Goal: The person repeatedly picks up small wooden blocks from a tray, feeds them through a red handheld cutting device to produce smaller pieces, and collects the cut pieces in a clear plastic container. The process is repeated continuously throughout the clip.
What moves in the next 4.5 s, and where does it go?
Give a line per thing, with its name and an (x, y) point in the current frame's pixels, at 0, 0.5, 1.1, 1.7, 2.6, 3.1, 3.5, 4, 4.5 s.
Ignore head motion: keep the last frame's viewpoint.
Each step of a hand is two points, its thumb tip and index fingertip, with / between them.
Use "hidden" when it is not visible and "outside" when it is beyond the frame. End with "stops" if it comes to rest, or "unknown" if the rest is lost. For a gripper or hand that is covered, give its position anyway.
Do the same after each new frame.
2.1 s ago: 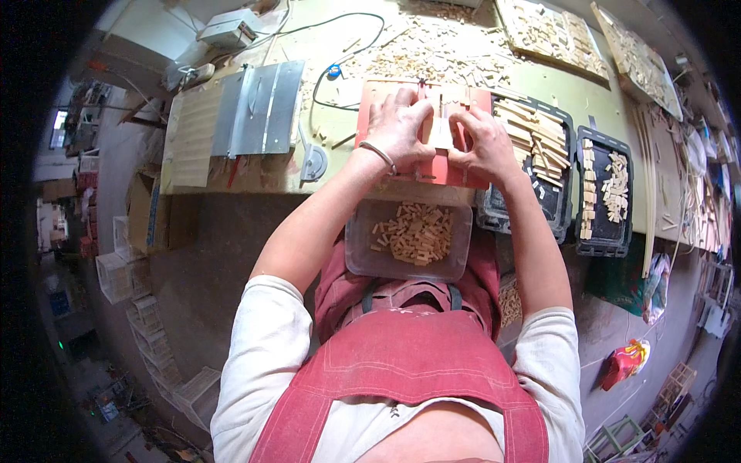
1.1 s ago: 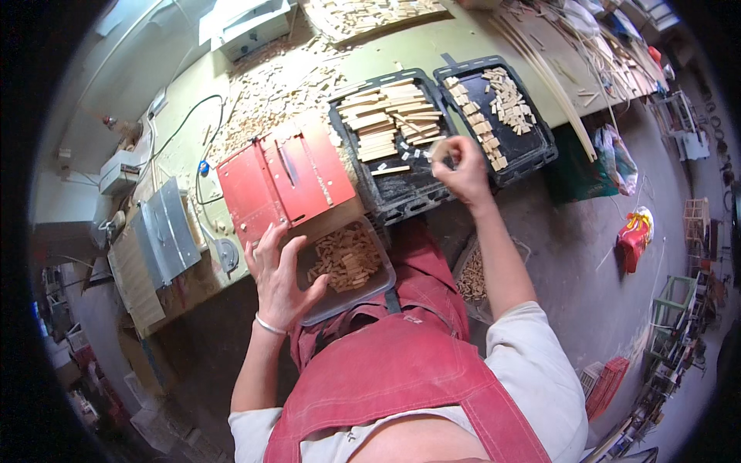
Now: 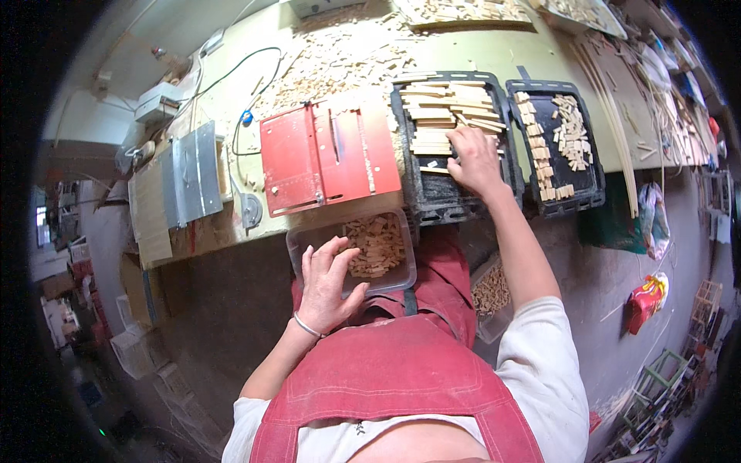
bunch of wooden strips: (431, 141) (431, 145) (351, 175) (347, 179) (351, 175) stops
left hand: (361, 287)/(353, 252) (351, 290)/(338, 257) (328, 210)/(308, 179) (342, 190)/(331, 158) stops
right hand: (452, 158)/(449, 136) (442, 158)/(445, 135) (379, 182)/(374, 154) (366, 152)/(365, 124) (388, 156)/(386, 142) (390, 159)/(386, 143) (397, 155)/(393, 139) (381, 163)/(372, 142) (402, 160)/(389, 143)

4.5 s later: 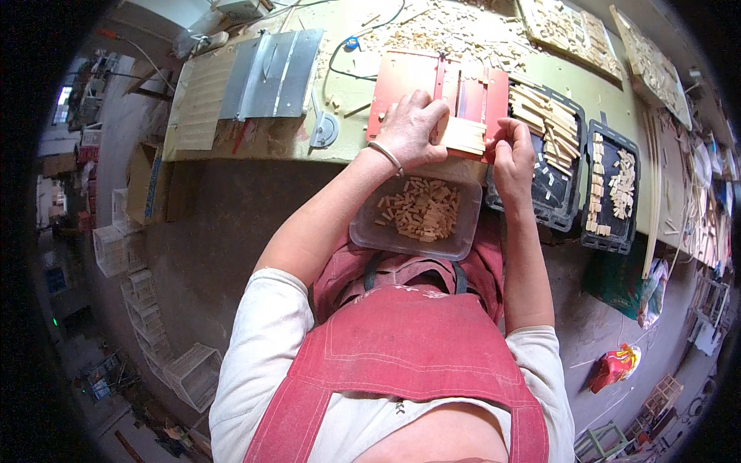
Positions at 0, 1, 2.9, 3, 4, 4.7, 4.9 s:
bunch of wooden strips: (463, 135) (462, 134) (461, 93) (461, 92) (454, 137) (457, 108) (457, 100)
left hand: (438, 147)/(440, 117) (435, 145)/(440, 117) (444, 112)/(444, 80) (445, 111)/(444, 78) (438, 151)/(437, 123) (442, 126)/(441, 92) (443, 119)/(442, 84)
right hand: (503, 143)/(496, 125) (471, 150)/(484, 133) (471, 114)/(478, 92) (471, 114)/(478, 91) (459, 163)/(460, 136) (462, 126)/(471, 108) (462, 120)/(470, 100)

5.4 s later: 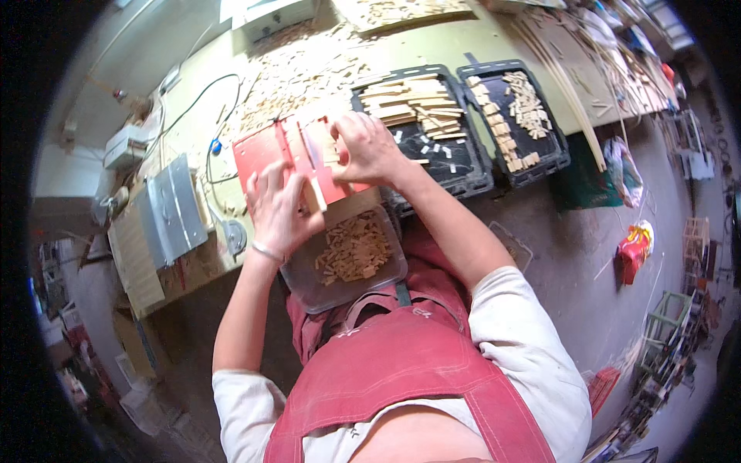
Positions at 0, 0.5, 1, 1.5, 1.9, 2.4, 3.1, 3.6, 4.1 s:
bunch of wooden strips: (331, 150) (528, 159) stops
bunch of wooden strips: hidden hidden hidden (430, 98) (426, 94) (444, 103) (362, 176) (346, 174) (358, 173)
thin wooden strip: hidden hidden hidden hidden hidden hidden (325, 186) (282, 185) (281, 190)
left hand: (313, 214)/(303, 184) (341, 289)/(330, 254) (349, 296)/(339, 266) (347, 297)/(338, 271) (347, 299)/(337, 274) (348, 293)/(342, 273) (314, 198)/(307, 188) (266, 195)/(267, 197) (277, 204)/(271, 208)
right hand: (337, 165)/(343, 136) (517, 162)/(535, 155) (524, 156)/(538, 148) (446, 112)/(441, 95) (436, 113)/(434, 90) (452, 117)/(458, 93) (383, 186)/(377, 158) (371, 176)/(365, 157) (380, 189)/(370, 162)

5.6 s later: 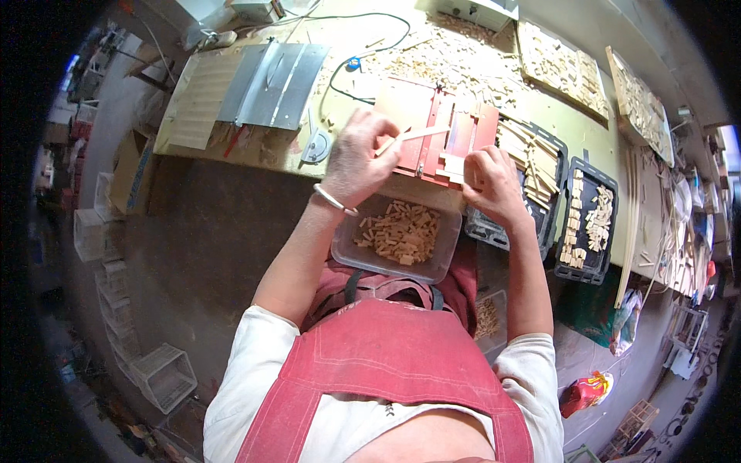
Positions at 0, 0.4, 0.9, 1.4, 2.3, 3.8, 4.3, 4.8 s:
bunch of wooden strips: (453, 168) (452, 167) (449, 167) (451, 167) (447, 166) (441, 165) (443, 157) (448, 133)
thin wooden strip: (424, 132) (390, 133) (392, 127) stops
left hand: (397, 143)/(391, 138) (377, 144)/(369, 138) (427, 177)/(432, 142) (425, 170)/(430, 148) (424, 169)/(429, 147) (426, 179)/(426, 153) (427, 167)/(430, 139) (431, 144)/(433, 118)
right hand: (466, 183)/(471, 162) (480, 154)/(486, 137) (495, 154)/(482, 138) (477, 184)/(479, 163) (461, 180)/(467, 167) (450, 178)/(457, 165) (450, 172)/(456, 158) (451, 147)/(459, 133)

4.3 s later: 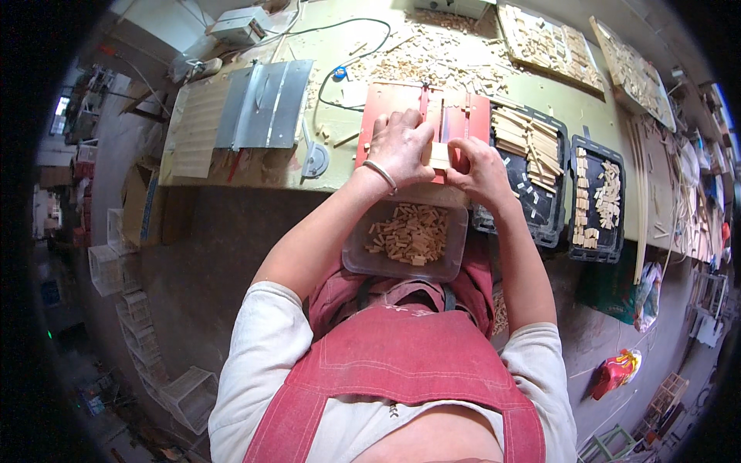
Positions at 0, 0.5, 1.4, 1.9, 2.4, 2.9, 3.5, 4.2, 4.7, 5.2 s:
bunch of wooden strips: (439, 155) (441, 130) (583, 227) (591, 230) (594, 222) stops
thin wooden strip: (390, 143) (390, 143) (390, 143) (390, 143) (393, 132) (428, 197) (439, 167) (442, 174) stops
thin wooden strip: (384, 132) (384, 132) (384, 132) (384, 132) (390, 127) (428, 193) (440, 164) stops
left hand: (426, 167)/(425, 138) (428, 143)/(426, 117) (404, 241)/(414, 218) (368, 203)/(365, 188) (386, 144)/(375, 133) (421, 209)/(415, 196) (410, 207)/(407, 188) (383, 219)/(379, 202) (389, 221)/(387, 204) (397, 201)/(397, 181)
right hand: (450, 168)/(453, 154) (448, 143)/(454, 128) (571, 226)/(582, 228) (586, 229)/(597, 227) (558, 213)/(561, 204) (426, 218)/(425, 196) (457, 174)/(457, 169) (552, 176)/(554, 167) (545, 169)/(549, 159) (550, 180)/(555, 172)

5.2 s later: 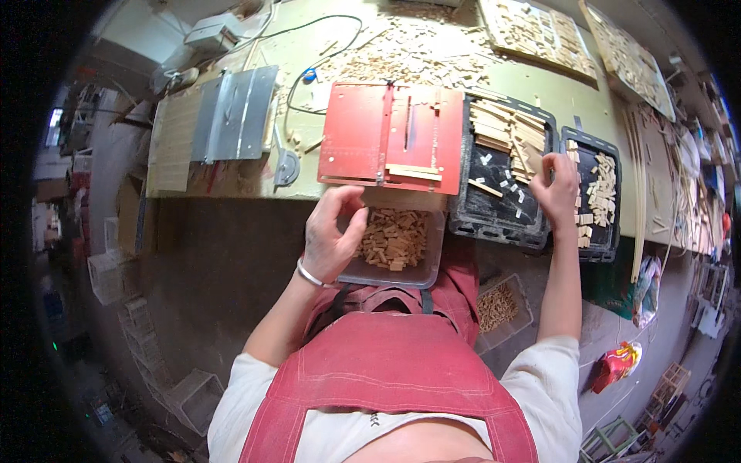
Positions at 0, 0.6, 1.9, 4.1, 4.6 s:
thin wooden strip: (415, 175) (415, 175) (420, 179) (413, 170) (415, 149)
thin wooden strip: (412, 169) (412, 169) (419, 175) (412, 165) (414, 144)
bunch of wooden strips: (534, 160) (408, 162) (417, 164) (411, 155) (413, 133)
left hand: (361, 209)/(360, 189) (380, 189)/(376, 165) (393, 176)/(392, 151) (393, 171)/(391, 147) (396, 150)/(395, 128)
right hand: (536, 177)/(541, 167) (428, 177)/(429, 165) (467, 156)/(458, 139) (429, 174)/(428, 167) (430, 151)/(429, 142)

